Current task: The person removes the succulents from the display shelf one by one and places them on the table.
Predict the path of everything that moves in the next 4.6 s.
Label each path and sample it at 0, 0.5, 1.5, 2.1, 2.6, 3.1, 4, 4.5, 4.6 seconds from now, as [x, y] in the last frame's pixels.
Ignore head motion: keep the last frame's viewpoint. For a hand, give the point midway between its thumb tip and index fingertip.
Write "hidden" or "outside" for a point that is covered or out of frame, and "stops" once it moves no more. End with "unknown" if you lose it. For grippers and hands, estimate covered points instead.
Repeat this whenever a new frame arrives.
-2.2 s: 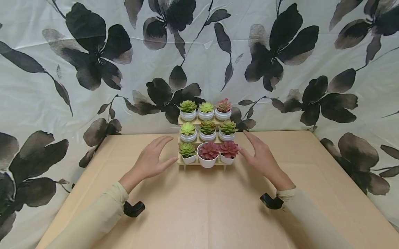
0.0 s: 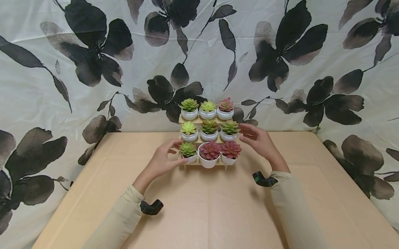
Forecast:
green succulent in small square white pot: [188, 152] [188, 152] [188, 152] [186, 152] [181, 149] [177, 148] [169, 146] stops
left hand: [184, 151] [185, 150] [185, 152] [182, 152] [178, 149] [174, 146] [167, 145] stops
right hand: [238, 131] [236, 134] [233, 138] stops

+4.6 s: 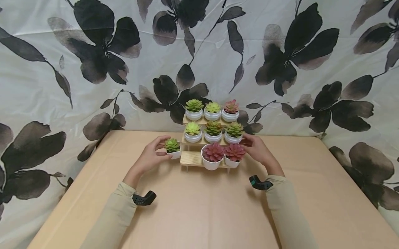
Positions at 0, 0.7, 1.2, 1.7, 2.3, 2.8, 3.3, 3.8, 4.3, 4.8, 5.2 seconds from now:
green succulent in small square white pot: [173, 148] [174, 152] [176, 151] [177, 147] [178, 143] stops
left hand: [169, 147] [171, 151] [172, 149] [173, 146] [174, 143] [175, 141] [173, 139] [170, 138] [168, 140] [168, 142] [170, 143]

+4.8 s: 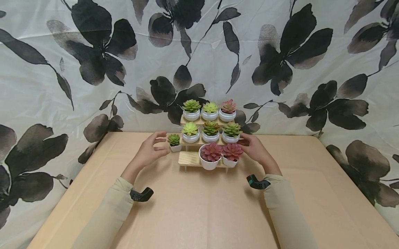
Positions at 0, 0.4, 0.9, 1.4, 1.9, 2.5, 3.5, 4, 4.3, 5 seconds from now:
left hand: [166, 142] [168, 144] [170, 144] [174, 147] [179, 149] [187, 155] [201, 154] [206, 154] [208, 154] [210, 154]

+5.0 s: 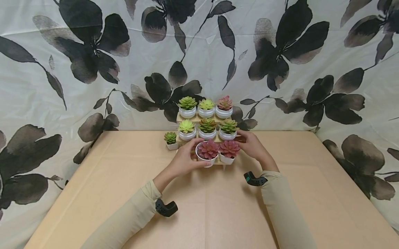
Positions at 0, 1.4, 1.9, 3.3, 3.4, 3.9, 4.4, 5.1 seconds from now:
dark red succulent in wide round white pot: [207, 153] [196, 155] [189, 155] [168, 155] [167, 155] stops
left hand: [207, 152] [195, 154] [188, 155] [167, 155] [166, 154] [161, 153] stops

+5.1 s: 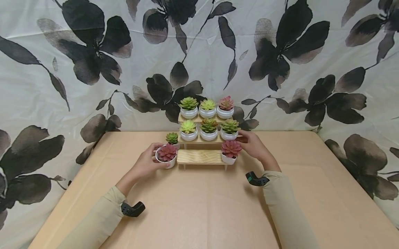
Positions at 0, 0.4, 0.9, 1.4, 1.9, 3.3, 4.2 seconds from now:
left hand: [165, 155] [164, 154] [164, 152] [161, 147] [165, 148] [185, 154] [197, 155]

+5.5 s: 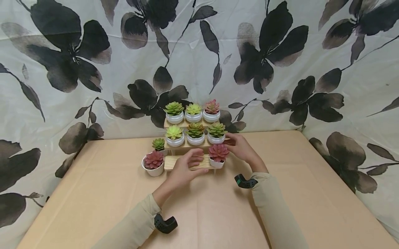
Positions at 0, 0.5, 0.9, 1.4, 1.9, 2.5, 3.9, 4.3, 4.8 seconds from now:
pinkish-red succulent in small white pot: [218, 156] [218, 156] [218, 156] [218, 156] [218, 156] [218, 156] [203, 159] [198, 160] [193, 159]
left hand: [205, 161] [208, 160] [210, 159] [215, 157] [218, 158] [219, 158] [204, 161] [199, 162] [193, 160]

